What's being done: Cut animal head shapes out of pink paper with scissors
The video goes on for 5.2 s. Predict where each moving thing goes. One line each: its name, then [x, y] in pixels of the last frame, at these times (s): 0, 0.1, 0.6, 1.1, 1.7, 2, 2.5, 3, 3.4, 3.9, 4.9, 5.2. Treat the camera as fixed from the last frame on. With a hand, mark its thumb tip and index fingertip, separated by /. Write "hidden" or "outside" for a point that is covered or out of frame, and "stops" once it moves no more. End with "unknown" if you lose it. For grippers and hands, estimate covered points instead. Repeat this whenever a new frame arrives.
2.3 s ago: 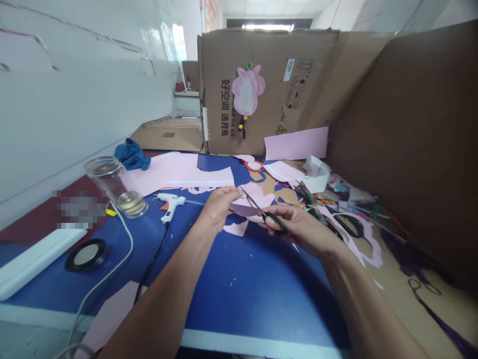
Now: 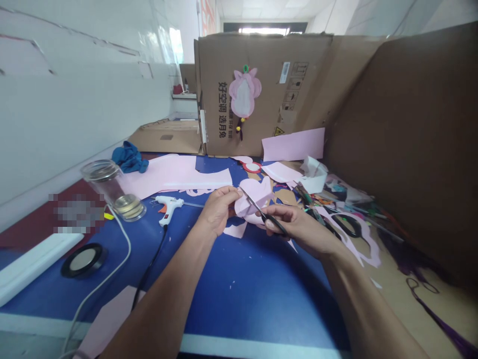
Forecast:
black-handled scissors: [263, 214] [263, 215] [265, 213] [264, 213] [263, 213] [263, 215] [262, 213] [262, 216] [262, 215] [268, 214] [283, 193] [284, 194]
pink paper animal head cutout: [252, 197] [252, 198] [252, 197] [251, 197] [252, 197] [253, 194] [255, 194] [252, 195] [251, 196] [236, 186] [248, 193] [258, 195]
left hand: [245, 194]/[239, 197] [245, 194]/[240, 197] [246, 194]/[240, 196] [244, 194]/[238, 195] [245, 193]/[239, 196] [245, 192]/[238, 194] [246, 192]/[237, 195] [246, 191]/[237, 194] [245, 190]/[237, 194] [235, 185]/[228, 188] [238, 186]/[231, 187] [248, 190]/[240, 189]
right hand: [263, 224]/[258, 220] [264, 223]/[259, 220] [267, 221]/[261, 220] [265, 220]/[258, 219] [263, 220]/[257, 219] [259, 223]/[253, 217] [259, 224]/[256, 223] [261, 224]/[256, 219] [264, 225]/[257, 221] [271, 223]/[262, 219] [279, 192]/[276, 192] [275, 196]/[277, 193]

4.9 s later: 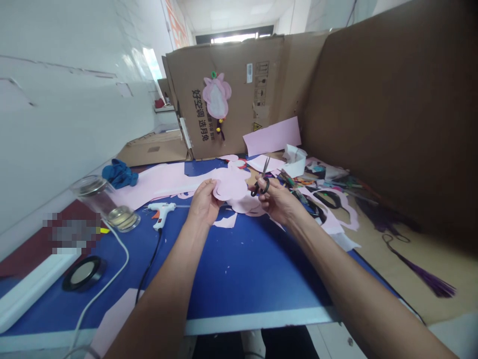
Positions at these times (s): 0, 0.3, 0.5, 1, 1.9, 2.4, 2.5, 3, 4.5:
black-handled scissors: [261, 179] [262, 180] [262, 180] [264, 179] [232, 199] [225, 205] stops
pink paper animal head cutout: [231, 185] [239, 185] [242, 187] [244, 192] [202, 172] [199, 172] [199, 171] [200, 173] [207, 177]
left hand: [220, 181]/[215, 183] [228, 182]/[222, 183] [234, 183]/[226, 184] [246, 200]/[243, 192] [210, 176]/[205, 176] [207, 176]/[203, 177] [207, 176]/[203, 177] [207, 177]/[204, 178] [215, 181]/[218, 185]
right hand: [256, 179]/[256, 180] [253, 183]/[257, 181] [254, 185]/[259, 178] [257, 188]/[262, 178] [233, 200]/[229, 203] [227, 206]/[222, 210] stops

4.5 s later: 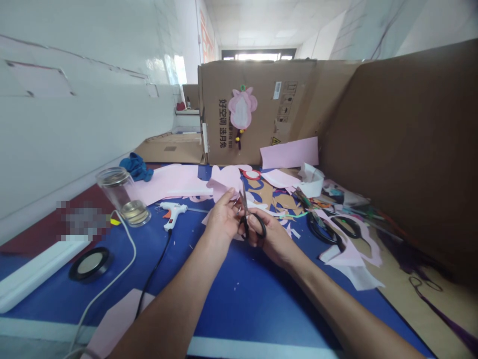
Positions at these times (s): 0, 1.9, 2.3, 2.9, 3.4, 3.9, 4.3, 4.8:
black-handled scissors: [246, 212] [253, 208] [255, 207] [254, 206] [255, 206] [254, 207] [258, 205] [258, 205]
pink paper animal head cutout: [226, 183] [232, 183] [235, 184] [235, 183] [234, 183] [236, 183] [240, 184] [240, 187]
right hand: [248, 217]/[241, 219] [255, 211]/[247, 210] [257, 209]/[249, 210] [257, 209]/[249, 210] [256, 208]/[249, 210] [250, 213]/[247, 209] [253, 211]/[251, 206] [253, 212]/[251, 206]

